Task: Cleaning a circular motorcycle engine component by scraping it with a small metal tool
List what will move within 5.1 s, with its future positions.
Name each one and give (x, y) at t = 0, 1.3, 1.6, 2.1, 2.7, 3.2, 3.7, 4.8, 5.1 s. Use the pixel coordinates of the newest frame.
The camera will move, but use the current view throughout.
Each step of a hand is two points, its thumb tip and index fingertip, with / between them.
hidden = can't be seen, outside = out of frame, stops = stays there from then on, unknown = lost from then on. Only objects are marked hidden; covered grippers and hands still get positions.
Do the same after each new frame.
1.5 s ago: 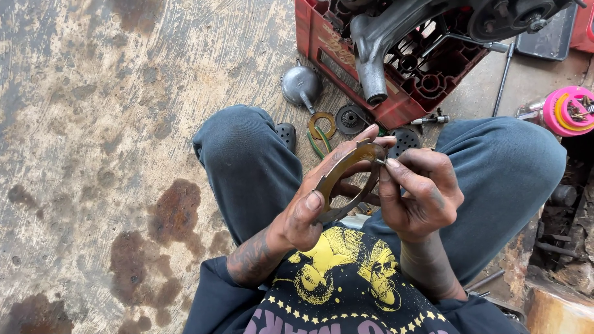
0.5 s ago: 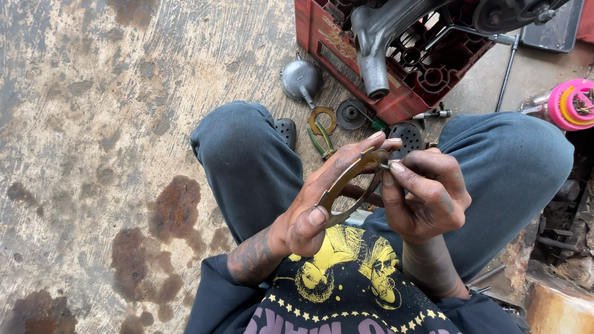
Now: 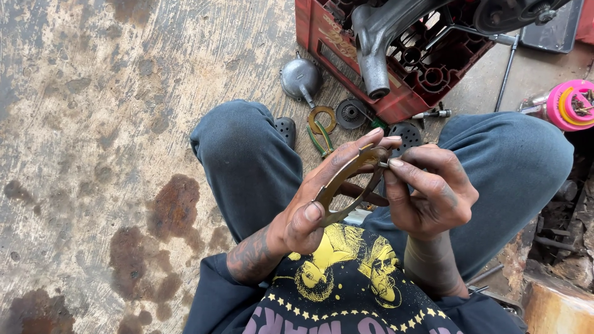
left hand: (316, 203)/(374, 134) (326, 209)/(383, 143) (321, 205)/(380, 138) (327, 202)/(381, 136) (329, 200)/(385, 136) (329, 195)/(382, 131) stops

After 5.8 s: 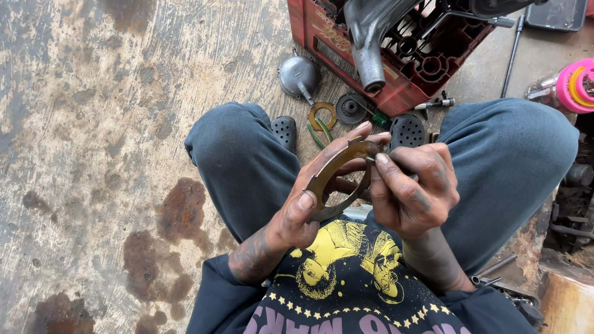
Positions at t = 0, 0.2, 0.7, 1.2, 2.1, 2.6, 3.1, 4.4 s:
left hand: (312, 192)/(366, 127) (311, 195)/(363, 127) (311, 193)/(363, 128) (313, 192)/(366, 127) (305, 198)/(367, 130) (311, 195)/(365, 128) (307, 197)/(366, 130) (313, 209)/(366, 133)

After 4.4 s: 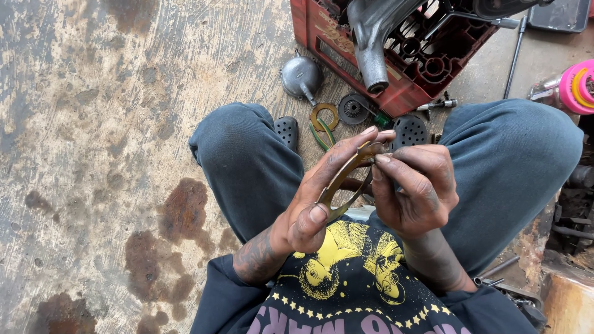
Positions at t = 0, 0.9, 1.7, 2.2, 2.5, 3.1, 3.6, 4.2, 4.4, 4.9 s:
left hand: (319, 209)/(371, 133) (321, 211)/(373, 138) (324, 206)/(374, 135) (322, 205)/(376, 137) (320, 209)/(373, 140) (321, 208)/(372, 141) (330, 204)/(375, 146) (322, 201)/(378, 137) stops

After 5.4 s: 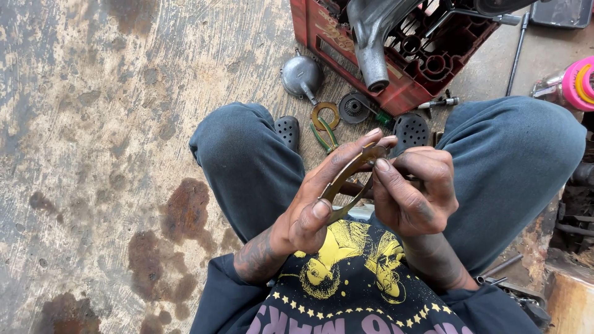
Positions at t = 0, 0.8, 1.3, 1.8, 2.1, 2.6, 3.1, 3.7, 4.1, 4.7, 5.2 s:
tabbed metal clutch plate ring: (352, 182) (351, 183) (349, 181) (349, 182) (352, 182) (351, 180) (346, 183) (356, 181) (346, 164) (371, 171) (397, 143)
small bent metal scraping tool: (373, 162) (374, 162) (373, 161) (372, 161) (373, 161) (373, 161) (448, 125) (453, 134) (473, 119) (413, 141) (464, 111)
left hand: (324, 204)/(376, 136) (322, 204)/(372, 136) (322, 200)/(372, 134) (321, 203)/(372, 134) (327, 201)/(375, 134) (321, 196)/(376, 132) (310, 180)/(380, 139) (330, 179)/(378, 144) (314, 146)/(374, 130) (341, 129)/(380, 128) (389, 199)/(387, 121)
right hand: (381, 173)/(381, 167) (381, 170)/(381, 166) (381, 167)/(381, 165) (381, 170)/(378, 167) (383, 170)/(381, 166) (380, 169)/(380, 165) (442, 137)/(454, 111) (405, 129)/(451, 86) (443, 104)/(474, 78) (394, 154)/(392, 139) (452, 118)/(441, 119)

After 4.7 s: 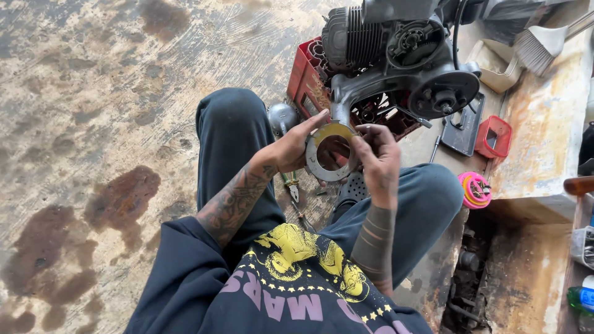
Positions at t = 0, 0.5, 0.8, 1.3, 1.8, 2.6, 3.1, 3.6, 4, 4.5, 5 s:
tabbed metal clutch plate ring: (332, 152) (354, 131) (331, 131) (273, 117) (258, 109) (295, 114) (303, 115) (290, 119) (284, 126) (288, 134) (294, 143)
small bent metal scraping tool: (364, 133) (395, 128) (369, 126) (343, 133) (288, 152) (314, 149) (329, 151) (312, 152) (301, 150) (307, 152) (313, 156)
left hand: (322, 114)/(344, 129) (344, 152)/(353, 107) (332, 186)/(314, 84) (254, 125)/(268, 81) (234, 129)/(256, 80) (312, 138)/(281, 93) (308, 126)/(287, 99) (302, 148)/(289, 106) (296, 157)/(294, 121) (297, 154)/(301, 135) (305, 159)/(309, 149)
right hand: (351, 137)/(351, 130) (387, 131)/(381, 131) (363, 136)/(359, 135) (340, 133)/(330, 134) (299, 157)/(303, 148) (317, 156)/(318, 151) (336, 152)/(334, 152) (316, 156)/(318, 154) (300, 157)/(304, 151) (304, 157)/(312, 153) (311, 159)/(316, 157)

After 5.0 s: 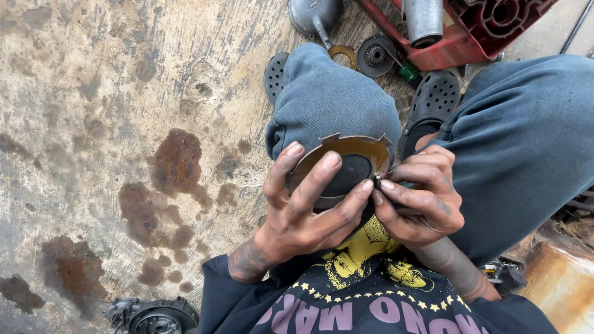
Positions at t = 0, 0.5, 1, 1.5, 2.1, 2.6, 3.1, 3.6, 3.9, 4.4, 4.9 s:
left hand: (364, 199)/(369, 186) (360, 200)/(374, 186) (364, 203)/(380, 179) (368, 199)/(383, 182) (365, 203)/(379, 187) stops
right hand: (375, 188)/(383, 186) (383, 193)/(394, 186) (390, 194)/(396, 186) (394, 196)/(400, 184) (388, 196)/(390, 191) (385, 193)/(388, 188) (387, 197)/(391, 188) (385, 188)/(387, 184) (387, 194)/(389, 187) (384, 189)/(387, 185) (388, 189)/(389, 183)

